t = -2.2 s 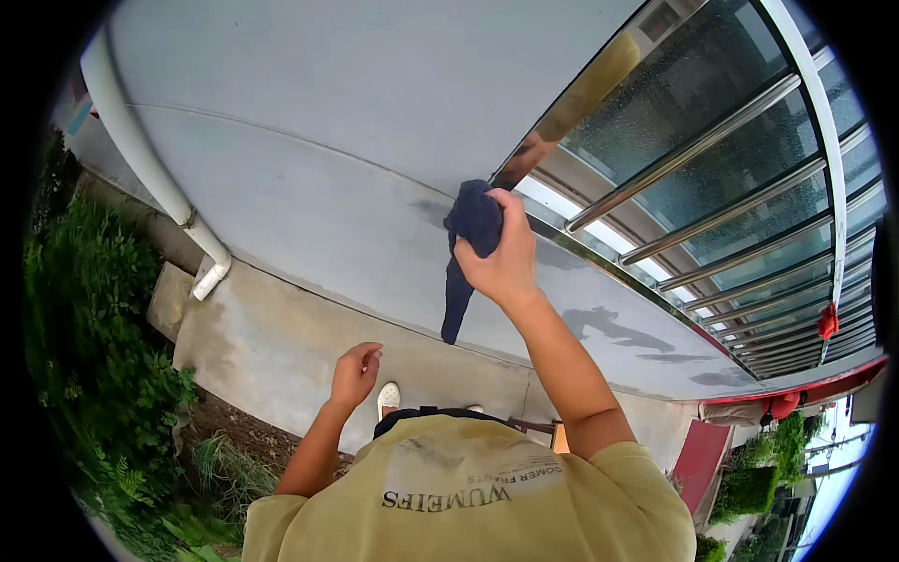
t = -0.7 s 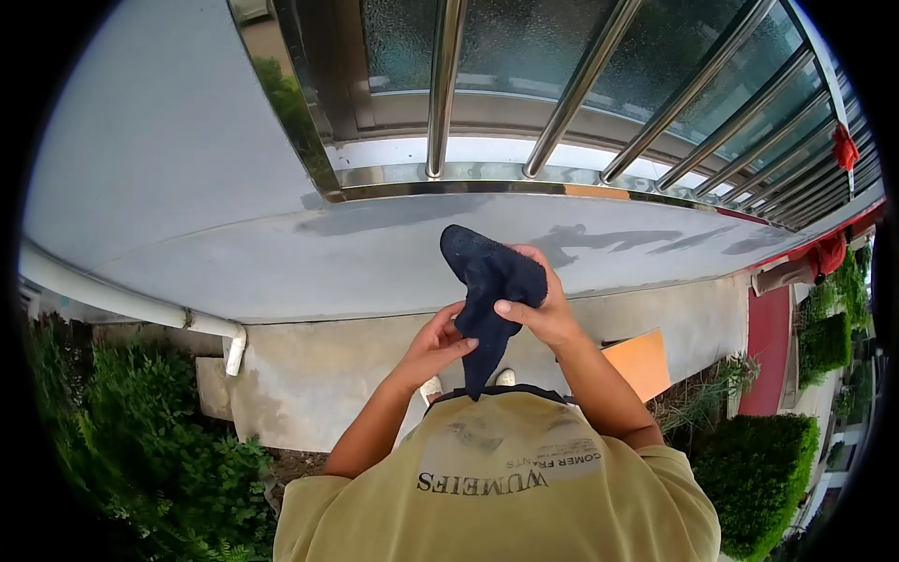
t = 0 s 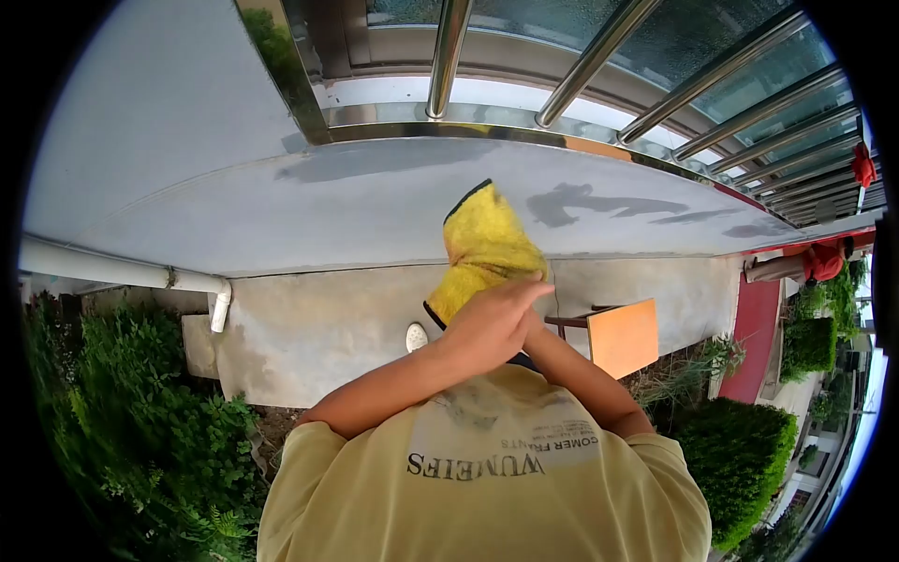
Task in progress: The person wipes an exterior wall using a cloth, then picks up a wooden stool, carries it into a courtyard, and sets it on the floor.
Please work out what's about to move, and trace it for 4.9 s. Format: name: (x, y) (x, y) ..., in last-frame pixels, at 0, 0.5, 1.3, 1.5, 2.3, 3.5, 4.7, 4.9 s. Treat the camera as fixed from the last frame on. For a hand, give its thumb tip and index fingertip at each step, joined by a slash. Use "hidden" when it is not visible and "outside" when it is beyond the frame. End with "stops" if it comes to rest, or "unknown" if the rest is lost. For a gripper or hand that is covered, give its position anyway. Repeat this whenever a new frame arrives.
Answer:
navy and yellow cloth: (486, 253) (540, 260) (537, 174) (502, 170) (312, 287) (202, 135) (631, 360) (653, 368)
left hand: (525, 304)/(552, 282) (502, 344)/(523, 321) (414, 316)/(430, 304) (394, 306)/(406, 292) (355, 341)/(363, 330) (308, 327)/(316, 314) (627, 331)/(633, 339) (660, 335)/(664, 344)
right hand: (470, 285)/(471, 258) (533, 258)/(529, 229) (564, 159)/(552, 150) (526, 153)/(514, 146) (304, 279)/(321, 273) (209, 133)/(239, 115) (641, 374)/(637, 365) (662, 373)/(657, 366)

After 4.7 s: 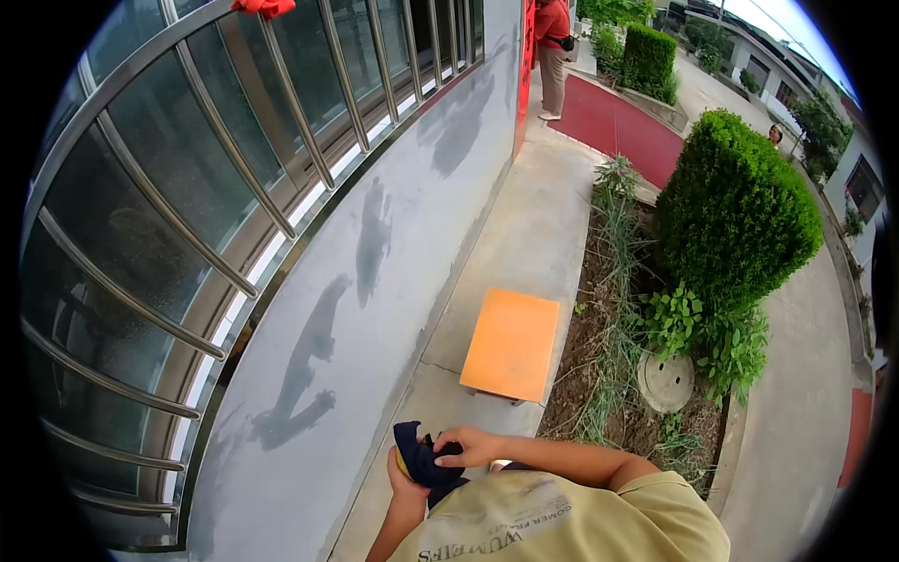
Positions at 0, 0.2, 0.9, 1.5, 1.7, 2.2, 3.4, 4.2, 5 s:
navy and yellow cloth: (423, 458) (458, 428) (466, 347) (480, 359) (487, 346) (522, 283) (558, 116) (570, 75) (576, 57)
wooden stool with orange top: (511, 344) (511, 344) (514, 333) (514, 358) (514, 361) (542, 309) (573, 139) (590, 98) (589, 76)
left hand: (393, 445)/(409, 440) (424, 404)/(441, 401) (454, 326)/(469, 328) (479, 341)/(463, 340) (486, 329)/(477, 334) (517, 266)/(511, 271) (554, 106)/(551, 110) (569, 70)/(566, 73) (575, 53)/(571, 55)
right hand: (438, 462)/(435, 452) (471, 420)/(470, 411) (535, 340)/(535, 345) (547, 330)/(550, 333) (544, 323)/(549, 331) (584, 264)/(580, 274) (600, 106)/(597, 113) (606, 76)/(606, 83) (604, 59)/(603, 64)

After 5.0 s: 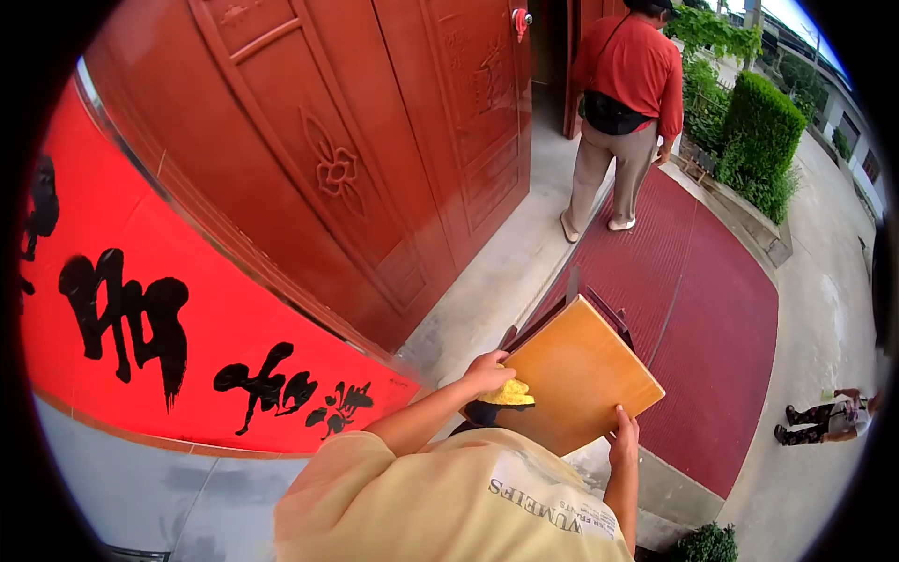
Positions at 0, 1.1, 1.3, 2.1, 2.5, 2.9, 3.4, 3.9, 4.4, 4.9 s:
navy and yellow cloth: (501, 400) (567, 166) (577, 143) (569, 105) (555, 81) (512, 71) (465, 68) (410, 66) (371, 76) (328, 87)
wooden stool with orange top: (577, 377) (600, 150) (605, 131) (579, 89) (558, 73) (509, 64) (455, 60) (401, 60) (362, 70) (321, 83)
left hand: (512, 372)/(509, 359) (564, 152)/(560, 154) (573, 131)/(569, 133) (563, 98)/(560, 102) (548, 75)/(543, 80) (504, 67)/(502, 73) (457, 65)/(455, 71) (402, 65)/(400, 71) (364, 75)/(363, 80) (321, 87)/(320, 91)
right hand: (620, 408)/(616, 406) (628, 154)/(630, 156) (631, 136)/(632, 139) (597, 83)/(596, 85) (572, 74)/(571, 76) (524, 62)/(522, 64) (463, 55)/(460, 56) (407, 53)/(405, 55) (368, 62)/(365, 64) (324, 77)/(322, 80)

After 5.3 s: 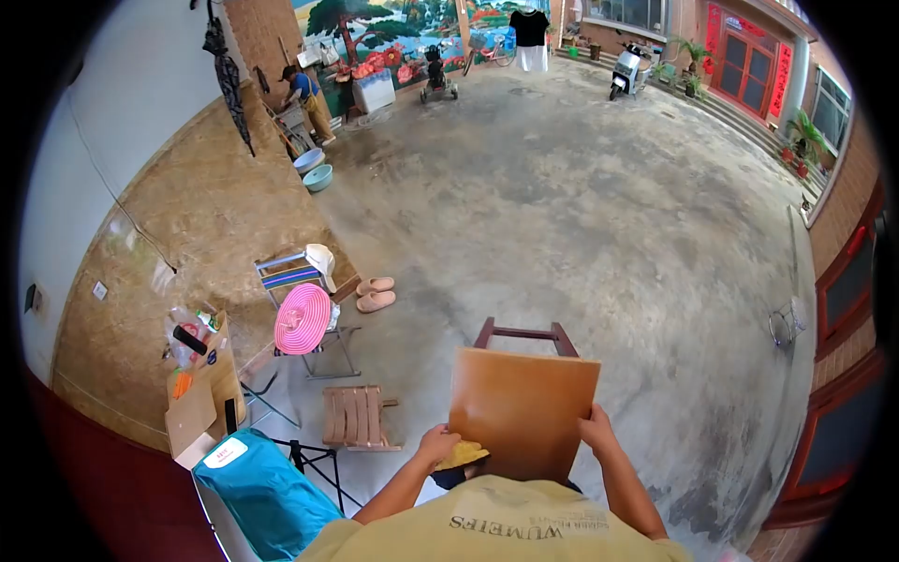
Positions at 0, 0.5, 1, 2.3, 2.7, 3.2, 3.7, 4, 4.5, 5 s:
navy and yellow cloth: (459, 461) (466, 316) (444, 219) (435, 120) (435, 106) (425, 95) (417, 89) (409, 89) (395, 96) (393, 103)
wooden stool with orange top: (521, 413) (498, 268) (471, 186) (448, 105) (444, 94) (436, 86) (421, 82) (410, 83) (392, 91) (395, 104)
left hand: (458, 434)/(457, 429) (455, 294)/(451, 293) (437, 205)/(434, 210) (432, 114)/(431, 118) (431, 101)/(428, 105) (422, 90)/(420, 95) (413, 85)/(411, 90) (405, 86)/(402, 91) (389, 94)/(388, 99) (387, 105)/(389, 107)
right hand: (574, 417)/(575, 406) (539, 251)/(538, 247) (498, 176)/(500, 175) (466, 101)/(464, 101) (460, 90)/(459, 91) (450, 83)/(449, 84) (434, 79)/(433, 80) (424, 82)/(422, 83) (401, 87)/(400, 89) (397, 99)/(398, 100)

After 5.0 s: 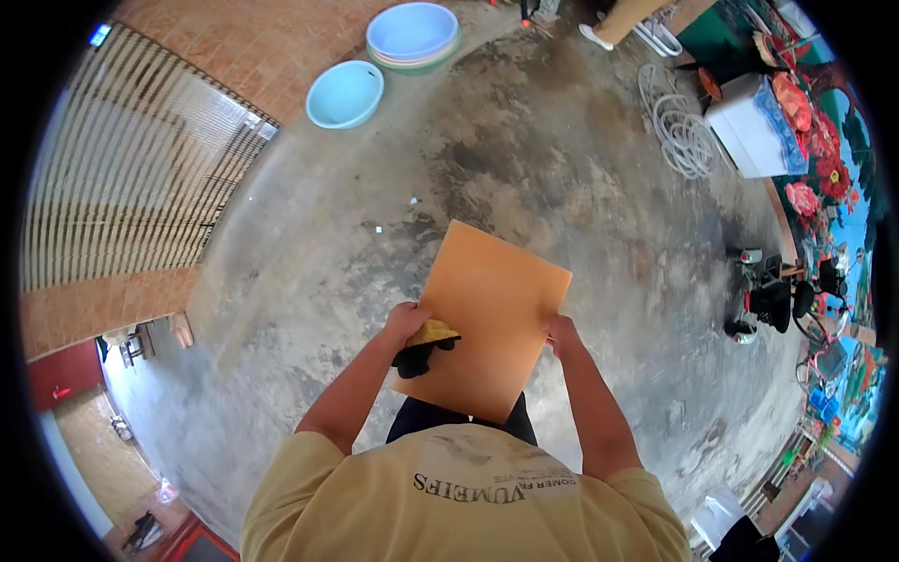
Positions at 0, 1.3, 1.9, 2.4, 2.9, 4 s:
navy and yellow cloth: (424, 346) (487, 309) (399, 357) (392, 357) (427, 360) (440, 356)
wooden stool with orange top: (485, 320) (551, 270) (553, 278) stops
left hand: (428, 313)/(427, 317) (475, 287)/(471, 292) (389, 334)/(383, 336) (382, 340)/(371, 334) (402, 332)/(416, 330) (411, 325)/(434, 322)
right hand: (541, 314)/(538, 317) (573, 306)/(571, 307) unknown

